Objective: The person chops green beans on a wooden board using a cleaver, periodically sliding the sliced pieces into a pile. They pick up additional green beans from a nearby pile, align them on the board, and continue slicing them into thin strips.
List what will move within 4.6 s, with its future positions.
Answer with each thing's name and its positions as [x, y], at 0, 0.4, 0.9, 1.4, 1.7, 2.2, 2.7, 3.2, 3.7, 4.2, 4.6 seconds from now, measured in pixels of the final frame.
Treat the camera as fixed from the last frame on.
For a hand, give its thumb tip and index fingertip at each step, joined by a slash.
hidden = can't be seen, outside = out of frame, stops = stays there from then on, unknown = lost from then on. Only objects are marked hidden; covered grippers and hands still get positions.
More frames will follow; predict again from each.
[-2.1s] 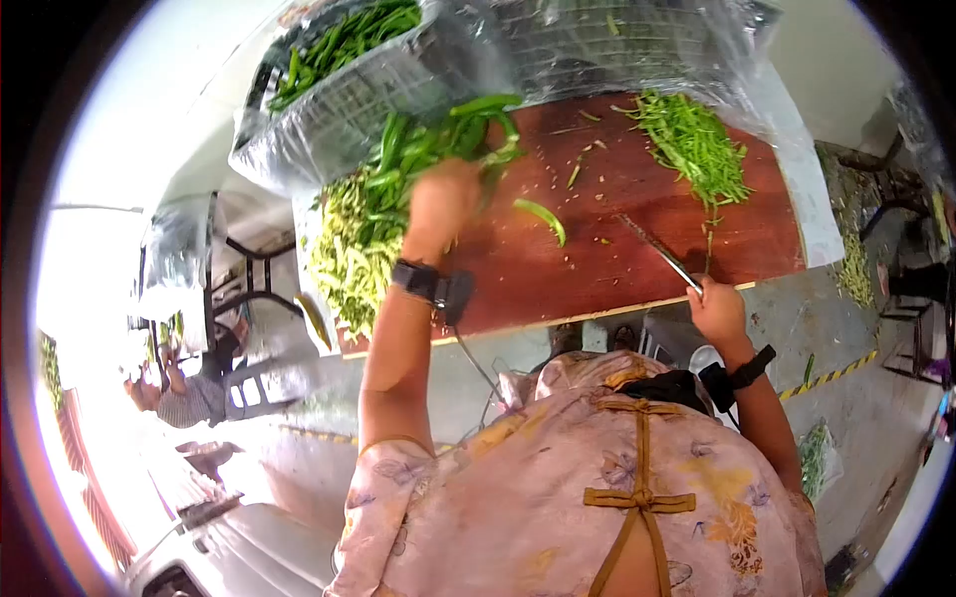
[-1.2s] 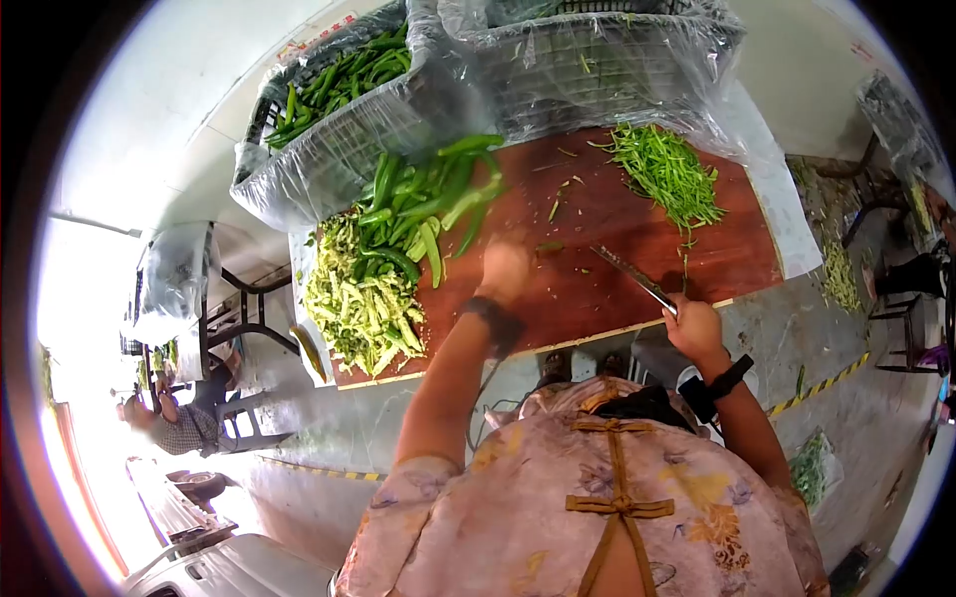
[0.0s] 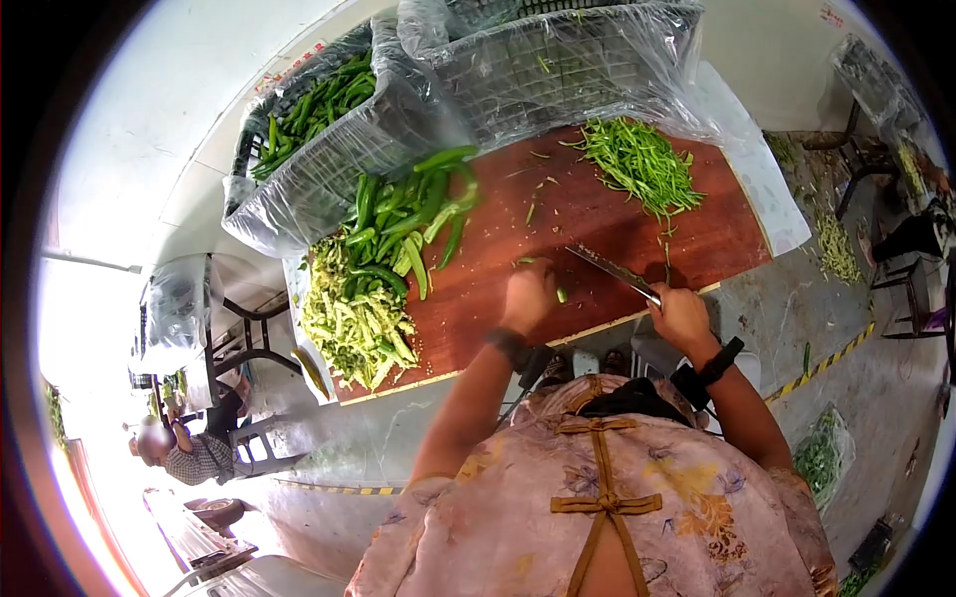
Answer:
steel cleaver: [614, 272] [615, 272] [592, 278] [580, 277] [557, 262] [581, 278] [563, 247] [567, 271] [577, 279] [549, 252] [584, 273]
left hand: [549, 275]/[547, 266] [562, 285]/[562, 277] [577, 295]/[583, 278] [578, 294]/[581, 284] [578, 294]/[582, 281] [577, 292]/[580, 281] [577, 293]/[579, 277] [573, 292]/[576, 281] [572, 294]/[574, 283] [569, 292]/[573, 277] [572, 289]/[576, 274]
right hand: [653, 302]/[655, 285] [654, 301]/[654, 286] [632, 304]/[639, 300] [622, 303]/[630, 299] [600, 284]/[607, 283] [623, 303]/[630, 302] [594, 269]/[602, 270] [610, 297]/[618, 299] [615, 303]/[626, 303] [585, 273]/[594, 275] [623, 299]/[632, 299]

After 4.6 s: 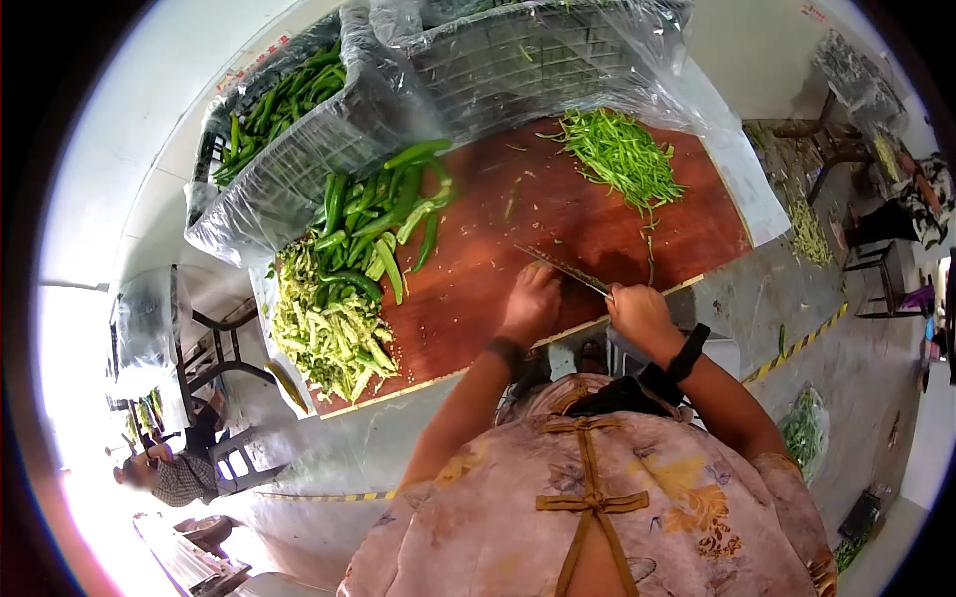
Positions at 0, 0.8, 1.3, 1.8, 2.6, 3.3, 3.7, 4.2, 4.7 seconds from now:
steel cleaver: [568, 270] [546, 259] [569, 275] [539, 253] [546, 261] [566, 268] [563, 274] [563, 254] [557, 274]
right hand: [608, 296]/[617, 295] [589, 281]/[596, 282] [613, 303]/[619, 301] [579, 271]/[587, 272] [584, 283]/[595, 284] [608, 292]/[619, 290] [608, 298]/[617, 296] [593, 270]/[603, 270] [601, 298]/[612, 298]

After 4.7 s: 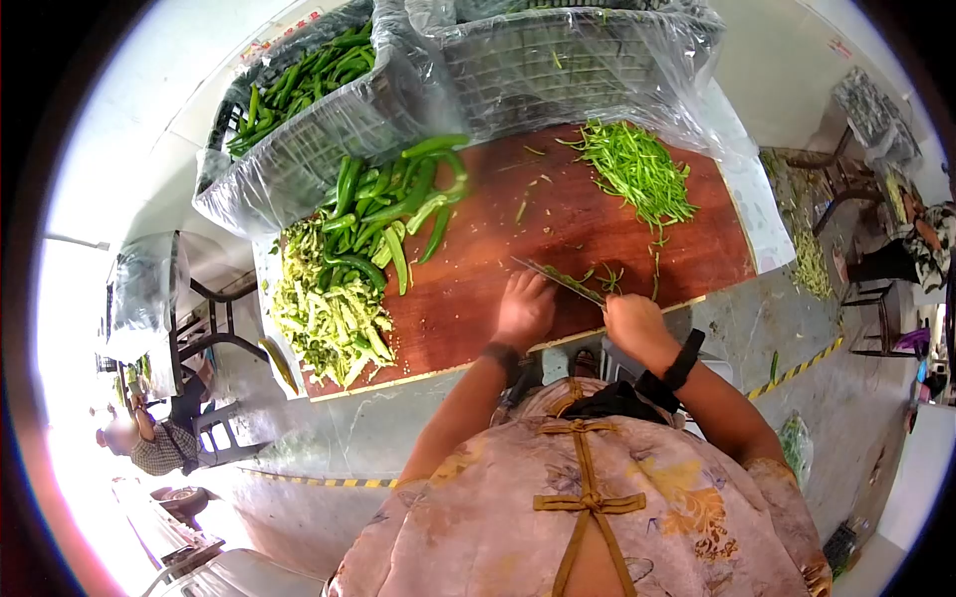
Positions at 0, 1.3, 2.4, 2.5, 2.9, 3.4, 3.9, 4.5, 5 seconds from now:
steel cleaver: [563, 281] [564, 285] [558, 284] [556, 284] [551, 253] [574, 270] [570, 268] [601, 230] [613, 226]
split green pepper piece: [547, 276] [538, 279] [540, 279] [538, 279] [549, 276] [559, 274] [571, 268] [613, 244] hidden
left hand: [548, 298]/[555, 281] [543, 298]/[546, 280] [543, 297]/[542, 290] [543, 297]/[542, 289] [540, 293]/[545, 279] [538, 292]/[543, 272] [546, 293]/[554, 267] [552, 291]/[556, 271] [421, 267]/[402, 242]
right hand: [605, 309]/[615, 310] [606, 313]/[618, 313] [605, 315]/[610, 318] [604, 315]/[609, 317] [578, 283]/[591, 286] [610, 308]/[622, 308] [606, 307]/[618, 311] [630, 270]/[640, 275] [638, 268]/[648, 271]

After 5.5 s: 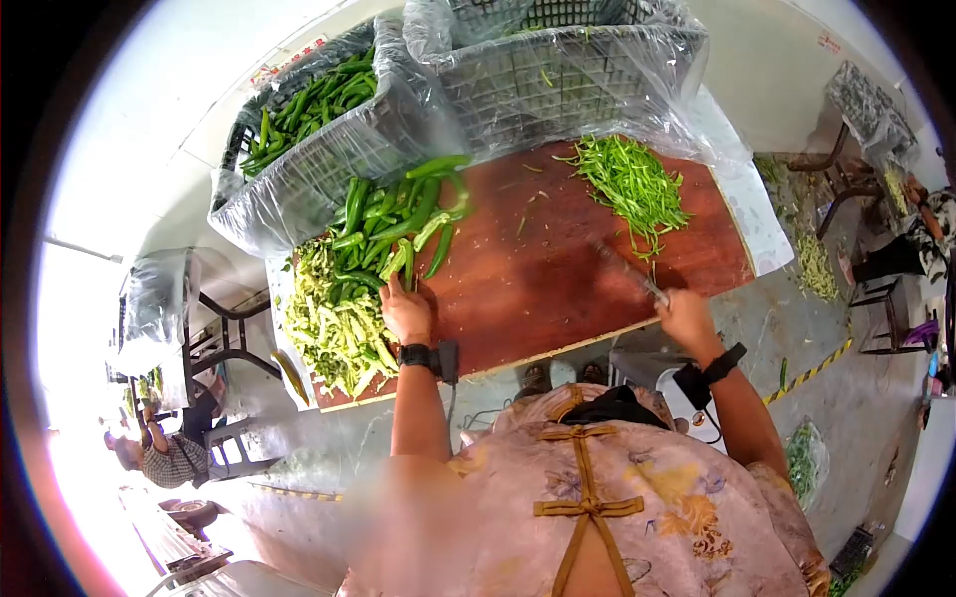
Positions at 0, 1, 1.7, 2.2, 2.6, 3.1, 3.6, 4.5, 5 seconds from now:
steel cleaver: [630, 270] [623, 270] [623, 272] [623, 273] [593, 287] [587, 303] [580, 297] [588, 276] [593, 282]
split green pepper piece: [408, 264] [531, 285] [543, 277] [553, 287] [562, 292] [558, 294] [554, 291] [564, 272] [564, 274]
left hand: [409, 290]/[395, 268] [534, 302]/[538, 294] [560, 298]/[555, 282] [557, 314]/[559, 304] [575, 308]/[580, 298] [573, 314]/[584, 304] [571, 314]/[582, 304] [585, 298]/[592, 285] [585, 298]/[593, 284]
right hand: [658, 299]/[667, 301] [652, 306]/[658, 304] [651, 307]/[657, 306] [651, 306]/[657, 305] [631, 318]/[637, 313] [627, 331]/[634, 325] [621, 324]/[627, 320] [625, 302]/[632, 301] [631, 311]/[637, 307]

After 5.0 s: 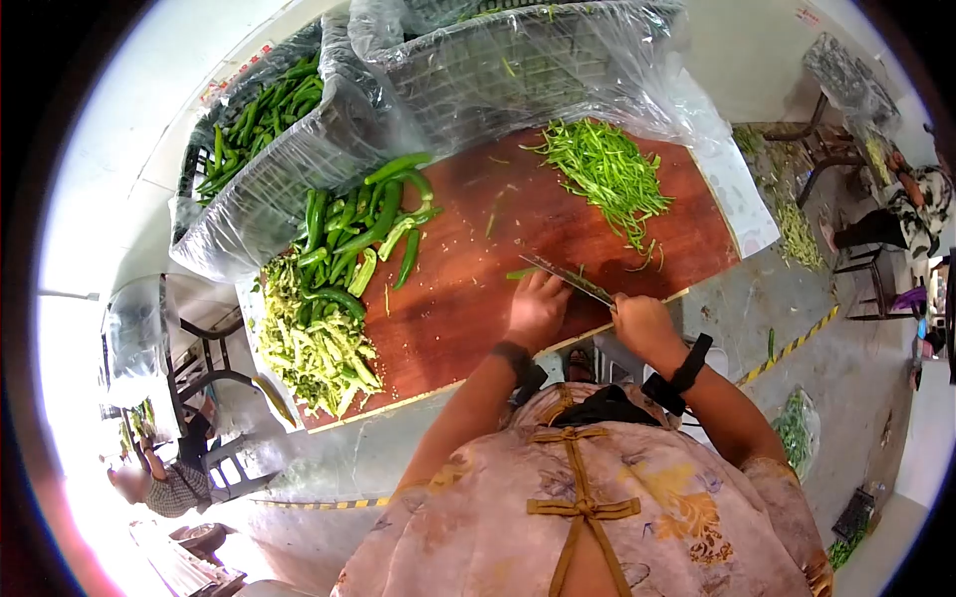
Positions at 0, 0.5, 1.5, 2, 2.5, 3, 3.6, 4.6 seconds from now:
steel cleaver: [571, 279] [556, 267] [548, 249] [567, 281] [562, 277] [547, 265] [567, 284] [560, 277]
right hand: [613, 307]/[618, 302] [597, 293]/[605, 294] [588, 279]/[596, 282] [609, 313]/[617, 313] [602, 305]/[612, 305] [587, 296]/[596, 297] [608, 316]/[618, 319] [606, 313]/[611, 316]

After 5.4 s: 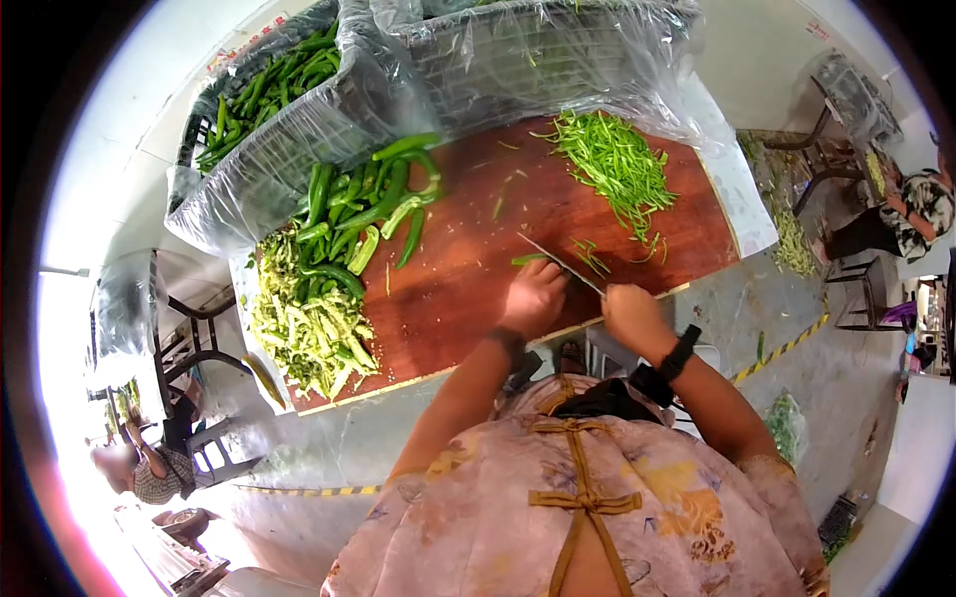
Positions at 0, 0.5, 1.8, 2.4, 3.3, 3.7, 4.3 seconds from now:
left hand: [559, 289]/[567, 276] [554, 290]/[565, 274] [549, 286]/[557, 271] [549, 286]/[555, 277] [544, 283]/[545, 275] stops

